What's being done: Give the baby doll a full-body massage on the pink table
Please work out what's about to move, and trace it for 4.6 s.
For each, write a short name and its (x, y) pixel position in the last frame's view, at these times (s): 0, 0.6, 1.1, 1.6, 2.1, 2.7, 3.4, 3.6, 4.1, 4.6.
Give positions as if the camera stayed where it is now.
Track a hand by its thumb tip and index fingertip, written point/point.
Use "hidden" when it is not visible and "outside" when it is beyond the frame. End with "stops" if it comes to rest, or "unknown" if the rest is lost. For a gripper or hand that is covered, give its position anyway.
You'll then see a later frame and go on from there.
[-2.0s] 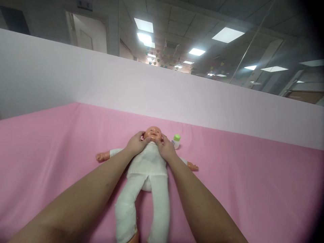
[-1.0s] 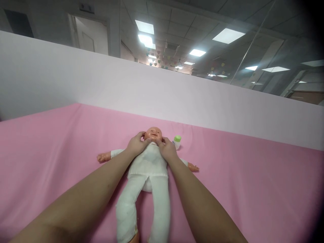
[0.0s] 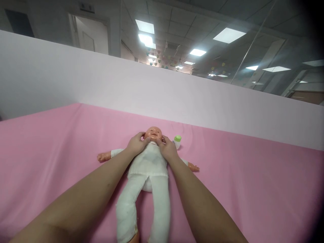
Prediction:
left hand: (150, 137)/(147, 134) (153, 141)/(148, 134) (148, 135)/(147, 134) (146, 133)/(147, 131) (175, 128)/(173, 133) unknown
right hand: (158, 139)/(161, 136) (154, 141)/(163, 135) (160, 138)/(160, 137) (170, 138)/(169, 134) (175, 142)/(174, 133) (175, 141)/(173, 133) (123, 172)/(128, 144) (116, 185)/(120, 148) (130, 161)/(136, 140) (119, 181)/(125, 146)

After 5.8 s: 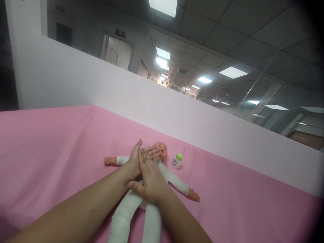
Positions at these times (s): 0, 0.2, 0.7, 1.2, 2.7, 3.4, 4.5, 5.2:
left hand: (144, 139)/(156, 145) (146, 140)/(158, 146) (132, 136)/(145, 140) (146, 140)/(160, 145) (132, 135)/(146, 138) (145, 142)/(150, 148) (148, 162)/(152, 159) (155, 205)/(169, 188)
right hand: (128, 185)/(140, 151) (136, 172)/(145, 150) (121, 197)/(130, 158) (133, 174)/(144, 149) (126, 187)/(132, 157) (140, 168)/(140, 165) (155, 181)/(155, 165) (166, 170)/(163, 170)

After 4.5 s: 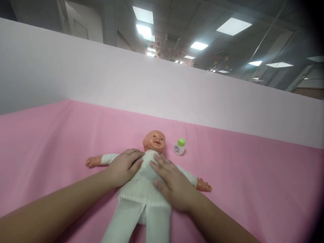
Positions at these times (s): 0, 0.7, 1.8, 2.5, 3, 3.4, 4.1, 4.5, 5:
left hand: (142, 160)/(147, 155) (155, 225)/(172, 193) (143, 162)/(146, 153) (156, 214)/(171, 182) (140, 157)/(144, 159) (141, 157)/(144, 157) (153, 212)/(172, 200) (157, 212)/(171, 188) (143, 157)/(147, 159)
right hand: (154, 184)/(151, 162) (166, 165)/(163, 164) (154, 183)/(149, 163) (170, 169)/(160, 157) (157, 190)/(147, 174) (136, 240)/(129, 194) (166, 167)/(161, 157) (170, 166)/(167, 166) (162, 173)/(159, 161)

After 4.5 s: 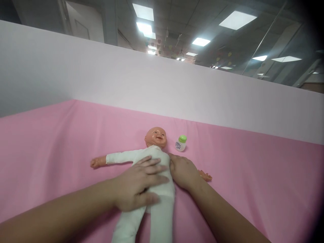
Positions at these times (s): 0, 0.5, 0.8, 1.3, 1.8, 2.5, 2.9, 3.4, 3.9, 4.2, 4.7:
baby doll in white outfit: (150, 177) (149, 177) (149, 177) (149, 174) (150, 171) stops
left hand: (158, 201)/(172, 180) (145, 152)/(149, 154) (145, 152)/(148, 155) (143, 152)/(146, 153) (115, 156)/(112, 151) (106, 146)/(107, 144) (105, 146)/(107, 145) (105, 146)/(107, 143) (104, 145)/(107, 145) (104, 146)/(106, 144) (105, 149)/(107, 143)
right hand: (171, 161)/(168, 161) (163, 167)/(160, 156) outside/(120, 215) (157, 165)/(156, 151) (181, 167)/(182, 158) (199, 158)/(198, 152) (199, 162)/(198, 157) (200, 159)/(199, 156) (200, 160)/(200, 161) (199, 158)/(198, 158) (199, 163)/(199, 157)

